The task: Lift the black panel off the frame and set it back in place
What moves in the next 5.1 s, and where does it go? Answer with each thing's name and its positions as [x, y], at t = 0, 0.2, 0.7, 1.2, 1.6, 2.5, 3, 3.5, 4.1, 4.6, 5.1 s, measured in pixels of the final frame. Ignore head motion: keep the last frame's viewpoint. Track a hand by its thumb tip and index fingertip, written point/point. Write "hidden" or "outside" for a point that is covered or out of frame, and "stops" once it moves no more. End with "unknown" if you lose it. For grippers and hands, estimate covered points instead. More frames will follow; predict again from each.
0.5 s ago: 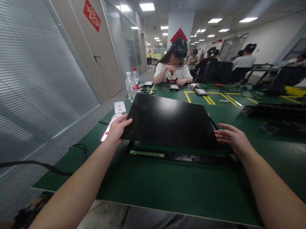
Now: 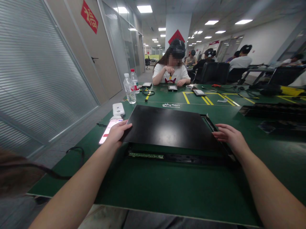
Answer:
flat black panel: [170, 127] [171, 127] [175, 131] stops
left hand: [134, 126]/[132, 121] [135, 127]/[133, 122] [140, 129]/[138, 124] [142, 130]/[140, 126] [142, 131]/[142, 127] [141, 126]/[141, 123] [142, 128]/[141, 124] [140, 129]/[141, 122] [140, 129]/[140, 122] [141, 131]/[140, 124] [141, 132]/[139, 126]
right hand: [217, 128]/[215, 126] [221, 128]/[218, 126] [222, 128]/[220, 129] [223, 128]/[222, 129] [222, 129]/[221, 131] [221, 133]/[220, 132] [219, 133]/[218, 134] stops

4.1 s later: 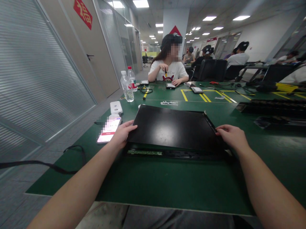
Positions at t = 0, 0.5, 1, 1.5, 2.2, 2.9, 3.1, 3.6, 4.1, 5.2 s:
left hand: [139, 127]/[138, 120] [139, 129]/[139, 122] [139, 130]/[137, 124] [138, 130]/[137, 125] [138, 128]/[139, 124] [138, 131]/[137, 130] [138, 133]/[137, 132] [137, 132]/[138, 130] [138, 133]/[139, 130] [137, 150]/[145, 137]
right hand: [217, 130]/[216, 131] [217, 131]/[215, 131] [217, 132]/[214, 132] [215, 135]/[210, 133] [216, 135]/[210, 132] stops

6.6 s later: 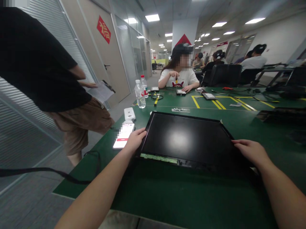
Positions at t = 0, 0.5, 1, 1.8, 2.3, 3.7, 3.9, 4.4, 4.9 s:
flat black panel: [187, 138] [186, 137] [186, 138] [186, 137] [187, 136] [188, 132] [190, 131] [194, 131] [224, 124]
left hand: [146, 132]/[150, 130] [147, 133]/[146, 128] [151, 132]/[149, 128] [150, 131]/[150, 127] [149, 130]/[150, 125] [151, 130]/[149, 122] [150, 129]/[148, 122] [149, 129]/[150, 126] [151, 136]/[152, 131]
right hand: [235, 143]/[231, 144] [235, 146]/[229, 143] [236, 147]/[228, 142] [236, 147]/[228, 143] [236, 147]/[228, 142] [233, 140]/[231, 137] [240, 136]/[235, 131] [244, 136]/[238, 132] [262, 136]/[265, 130]

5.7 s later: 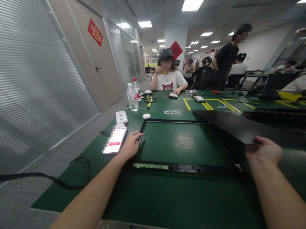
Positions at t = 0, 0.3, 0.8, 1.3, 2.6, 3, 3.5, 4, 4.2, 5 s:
flat black panel: [241, 128] [244, 130] [245, 131] [246, 133] hidden [232, 124] [203, 131] [182, 135] [171, 132] [173, 134]
left hand: [139, 142]/[144, 136] [138, 143]/[144, 136] [136, 143]/[143, 136] [135, 142]/[143, 136] [139, 142]/[145, 137] [140, 141]/[144, 137] [139, 129]/[143, 130] [132, 130]/[134, 128] [128, 129]/[130, 126] [137, 130]/[139, 123]

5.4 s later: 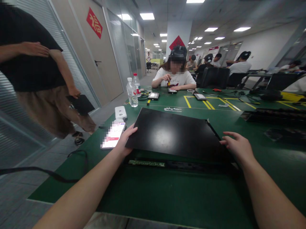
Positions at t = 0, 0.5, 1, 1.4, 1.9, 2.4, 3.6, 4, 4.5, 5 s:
right hand: [223, 137]/[222, 134] [224, 138]/[223, 135] [224, 139]/[223, 136] [224, 140]/[222, 138] [223, 140]/[221, 138] [223, 140]/[220, 140] stops

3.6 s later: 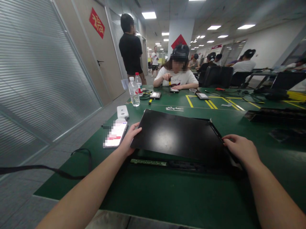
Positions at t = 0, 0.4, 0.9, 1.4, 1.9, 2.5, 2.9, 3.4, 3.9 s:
left hand: [143, 128]/[142, 124] [142, 128]/[141, 124] [144, 129]/[142, 124] [143, 129]/[141, 123] [142, 128]/[142, 124] [143, 137]/[142, 133] stops

